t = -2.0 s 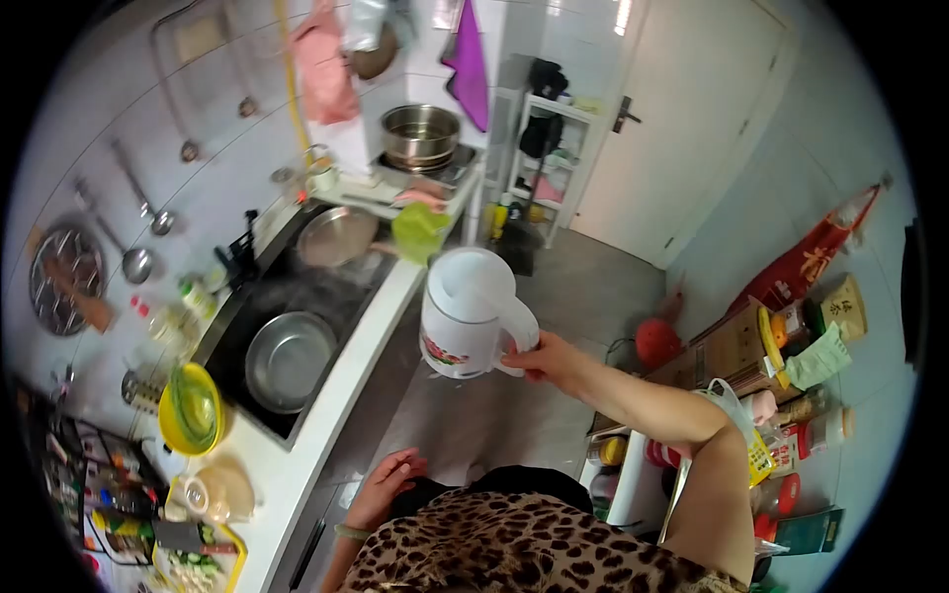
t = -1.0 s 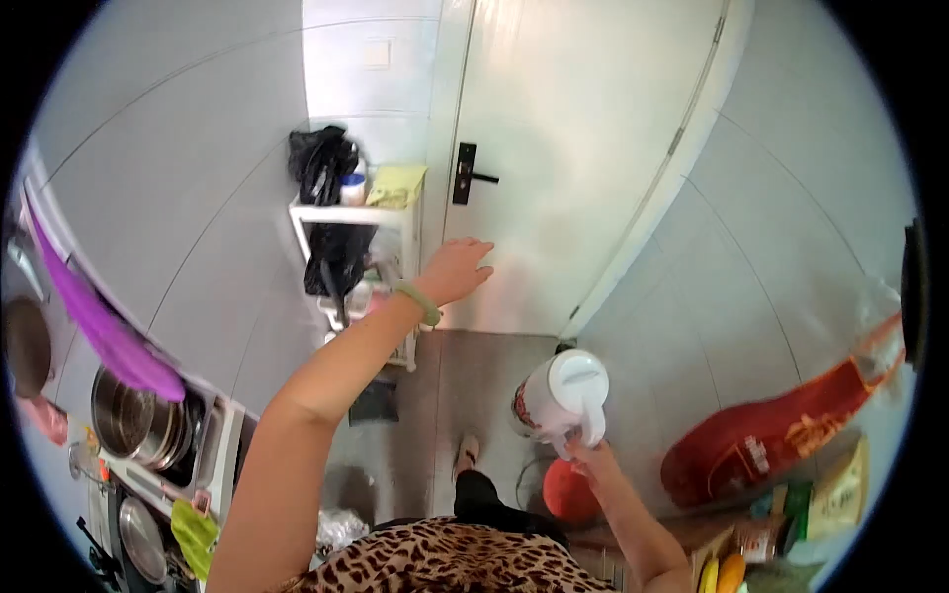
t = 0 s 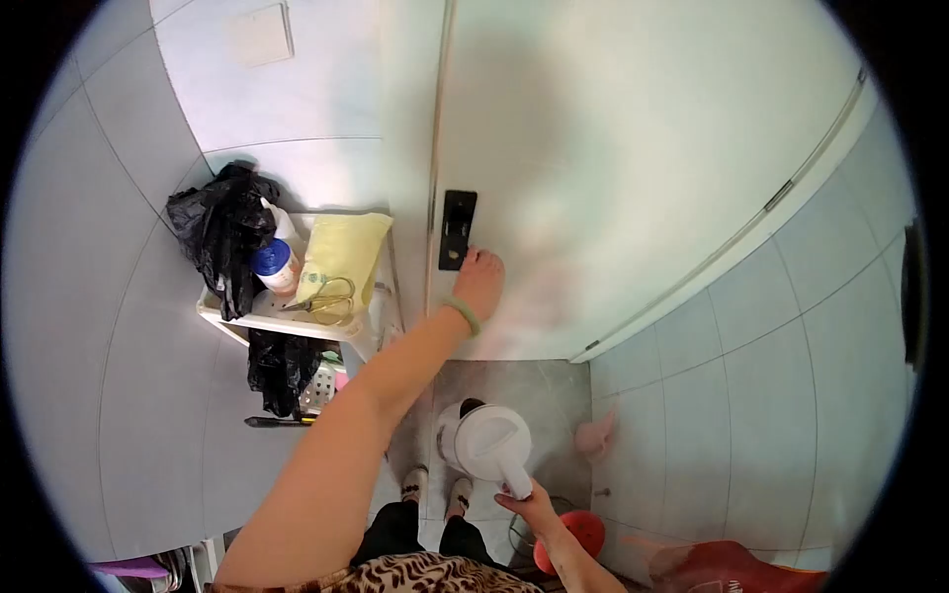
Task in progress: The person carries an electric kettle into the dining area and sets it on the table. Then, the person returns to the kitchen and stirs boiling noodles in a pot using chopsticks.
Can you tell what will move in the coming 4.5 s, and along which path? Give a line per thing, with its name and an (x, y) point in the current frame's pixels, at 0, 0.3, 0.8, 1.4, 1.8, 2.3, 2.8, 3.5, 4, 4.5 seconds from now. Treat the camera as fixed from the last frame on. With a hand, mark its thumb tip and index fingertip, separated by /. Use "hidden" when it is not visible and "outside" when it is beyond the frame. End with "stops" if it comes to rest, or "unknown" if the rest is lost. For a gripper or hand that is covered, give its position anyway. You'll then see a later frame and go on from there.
white electric kettle with floral print: (482, 439) (452, 446) (430, 423) (481, 375) (523, 296) (544, 214) (571, 154) (580, 108) (563, 86) (546, 61)
white door with black handle: (615, 193) (635, 171) (792, 226) (785, 369) (687, 415) (687, 415) (687, 415) hidden hidden hidden
left hand: (489, 281)/(492, 259) (529, 352)/(538, 312) (584, 436)/(584, 347) (655, 573)/(718, 541) (478, 289)/(472, 211) (455, 129)/(450, 108) (508, 158)/(506, 157) (510, 96)/(510, 96) (513, 67)/(511, 70) (505, 56)/(505, 56)
right hand: (495, 498)/(503, 478) (466, 502)/(471, 487) (442, 492)/(449, 482) (476, 430)/(487, 427) (512, 338)/(521, 333) (543, 244)/(549, 243) (573, 179)/(579, 182) (582, 123)/(585, 125) (568, 96)/(571, 99) (553, 68)/(554, 69)

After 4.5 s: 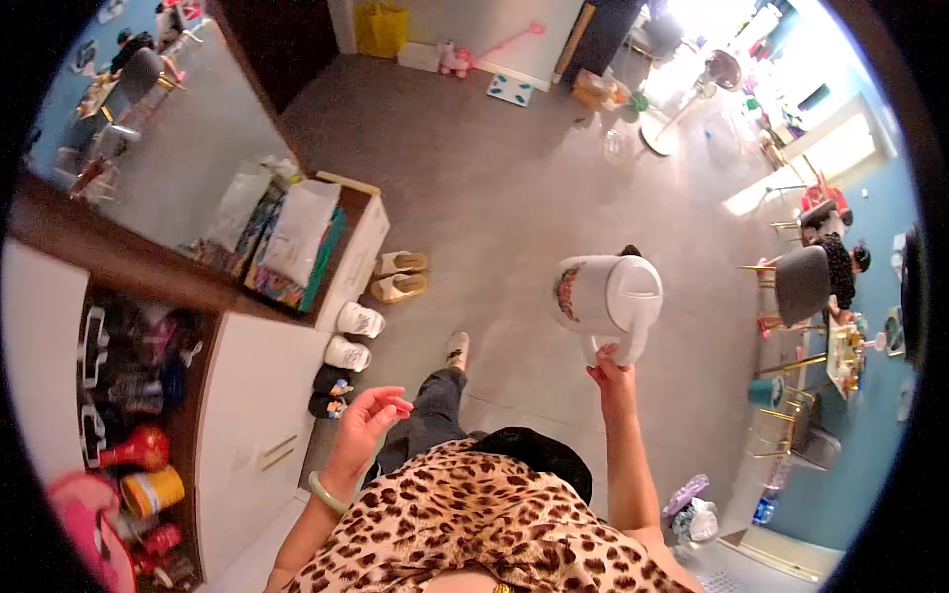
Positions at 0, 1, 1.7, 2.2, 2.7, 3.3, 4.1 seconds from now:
white electric kettle with floral print: (607, 295) (535, 144) (541, 164) (543, 173) (570, 122) (569, 103) (545, 114)
left hand: (395, 409)/(402, 392) (457, 191)/(455, 190) (463, 267)/(459, 259) (481, 254)/(472, 246) (518, 168)/(509, 162) (527, 143)/(519, 139) (547, 132)/(537, 128)
right hand: (602, 353)/(607, 349) (549, 168)/(551, 164) (542, 183)/(547, 181) (547, 190)/(551, 190) (574, 136)/(578, 137) (568, 111)/(571, 112) (545, 119)/(548, 120)

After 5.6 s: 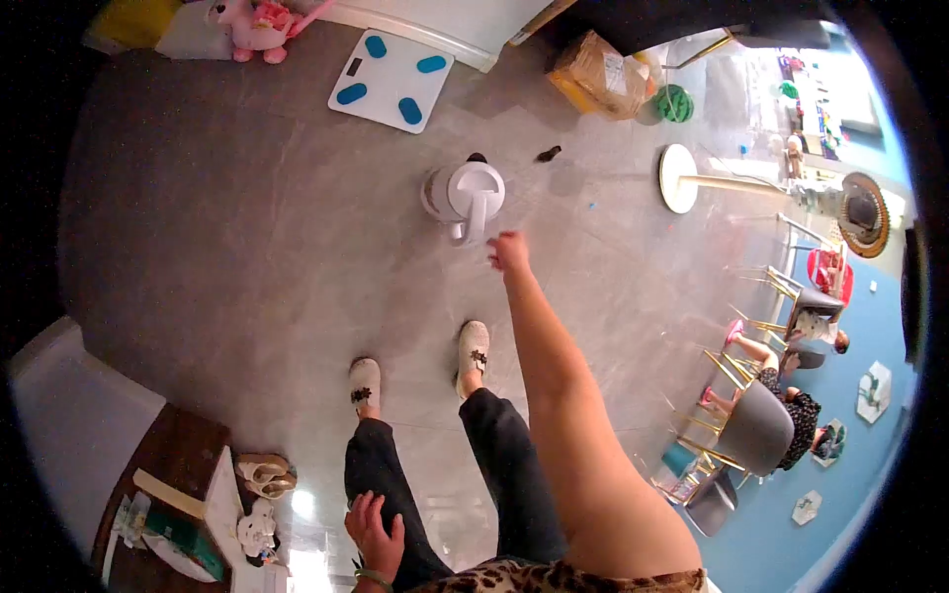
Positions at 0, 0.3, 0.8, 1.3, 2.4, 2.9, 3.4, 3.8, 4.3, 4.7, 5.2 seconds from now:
white electric kettle with floral print: (466, 194) (466, 191) (505, 246) (620, 542) outside outside outside outside (662, 577) (700, 552) (718, 536)
left hand: (400, 520)/(381, 501) (402, 518)/(386, 499) (397, 513)/(384, 496) outside/(430, 588) outside/(532, 588) (636, 541)/(637, 534) (661, 525)/(661, 522) (652, 542)/(650, 536) (696, 520)/(694, 515) (750, 558)/(751, 552) unknown
right hand: (487, 241)/(496, 231) (446, 246)/(457, 235) (473, 305)/(477, 298) (573, 578)/(569, 565) outside outside outside outside (650, 588)/(648, 586) (686, 564)/(684, 561) (707, 547)/(705, 544)

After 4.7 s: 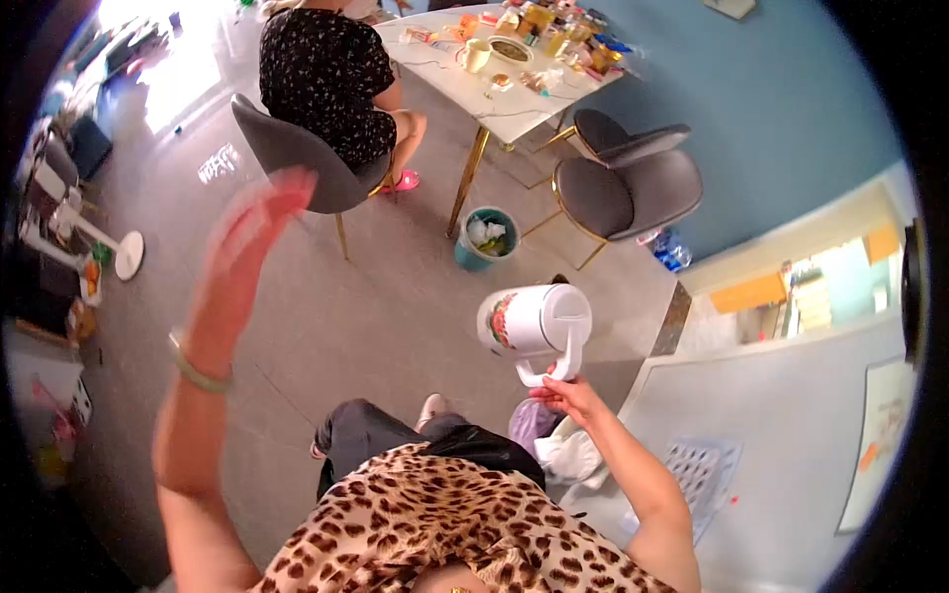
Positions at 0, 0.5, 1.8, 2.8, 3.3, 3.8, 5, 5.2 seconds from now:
white electric kettle with floral print: (534, 322) (597, 218) (569, 49) hidden hidden hidden hidden hidden
right hand: (547, 381)/(547, 375) (618, 259)/(613, 259) (577, 55)/(575, 62) (538, 226)/(541, 229) (350, 327)/(345, 321) outside outside outside

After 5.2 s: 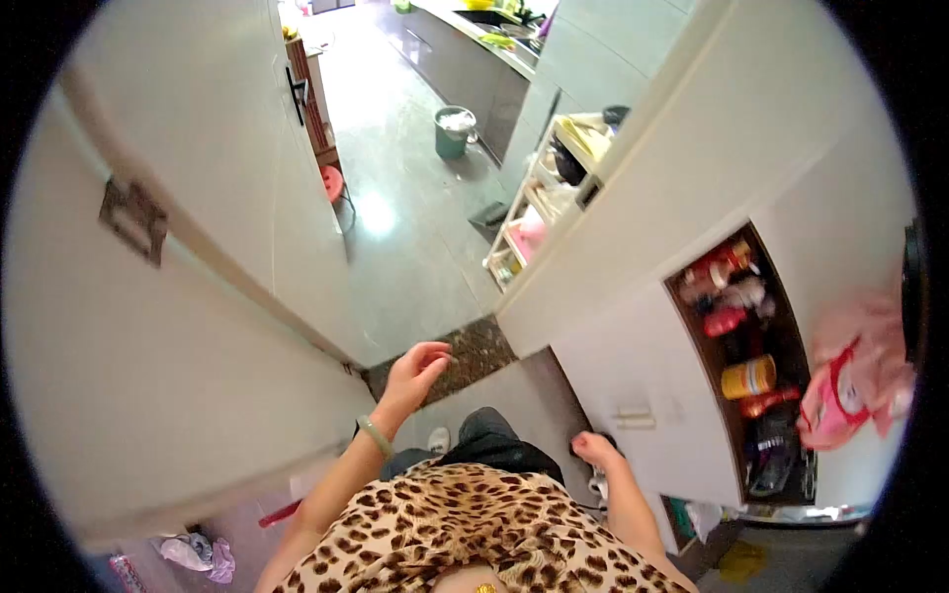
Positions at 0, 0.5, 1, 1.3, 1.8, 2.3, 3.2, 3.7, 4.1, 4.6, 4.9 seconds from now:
white door with black handle: (245, 148) (245, 148) (240, 75) (282, 88) (388, 67) (405, 67) (472, 71) (515, 166) hidden hidden hidden
left hand: (443, 361)/(447, 351) (340, 183)/(339, 179) (314, 94)/(308, 91) (322, 91)/(317, 89) (386, 49)/(373, 53) (420, 12)/(424, 9) (445, 28)/(454, 31) (442, 37)/(451, 40) (432, 31)/(438, 35) (388, 18)/(392, 18) (371, 3)/(374, 2)
right hand: (572, 450)/(576, 448) (528, 223)/(523, 220) (455, 102)/(452, 103) (460, 74)/(458, 76) (448, 37)/(444, 38) (491, 35)/(492, 38) (519, 107)/(515, 120) (563, 171)/(555, 192) (576, 145)/(584, 153) (464, 98)/(465, 105) (464, 86)/(464, 91)

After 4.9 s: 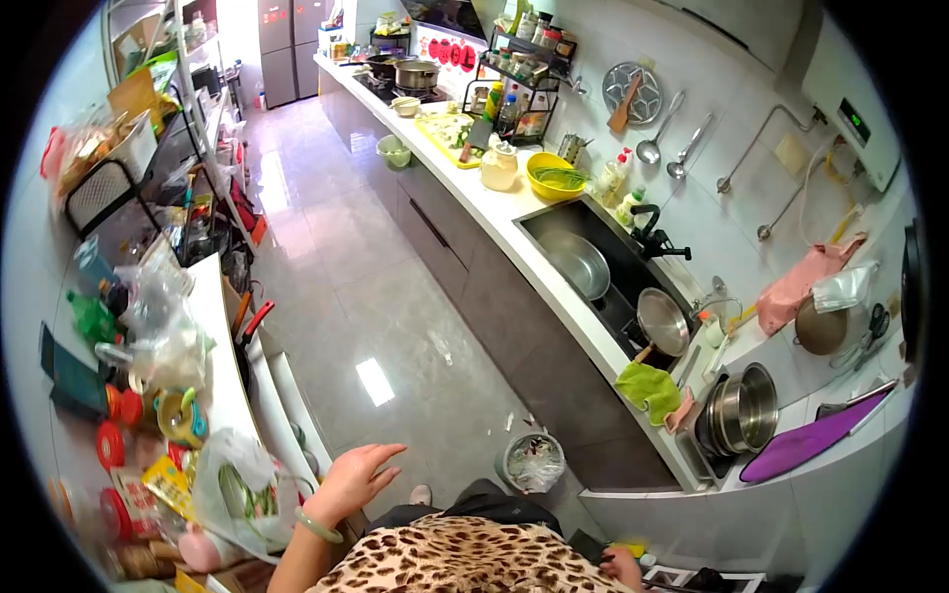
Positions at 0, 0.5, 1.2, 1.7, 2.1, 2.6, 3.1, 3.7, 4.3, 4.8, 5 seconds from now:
pair of metal chopsticks: hidden (405, 104) (405, 104) (405, 104) (408, 101) (362, 68) (371, 51) (403, 51) (420, 59) (425, 71) (423, 67)
pale noodles: hidden hidden hidden hidden hidden (415, 74) (415, 74) (412, 74) (420, 84) (424, 96) (420, 94)
left hand: (400, 471)/(403, 449) (340, 301)/(338, 290) (270, 193)/(270, 188) (318, 106)/(323, 100) (329, 87)/(333, 86) (364, 55)/(374, 60) (376, 47)/(384, 49) (368, 60)/(375, 67) (360, 65)/(365, 74) stops
right hand: (606, 551)/(604, 554) (540, 390)/(541, 394) (416, 191)/(417, 194) (393, 107)/(390, 113) (396, 104)/(393, 106) (364, 68)/(361, 72) (364, 46)/(368, 46) (400, 46)/(401, 47) (415, 53)/(417, 53) (425, 61)/(421, 65) (425, 57)/(422, 60)

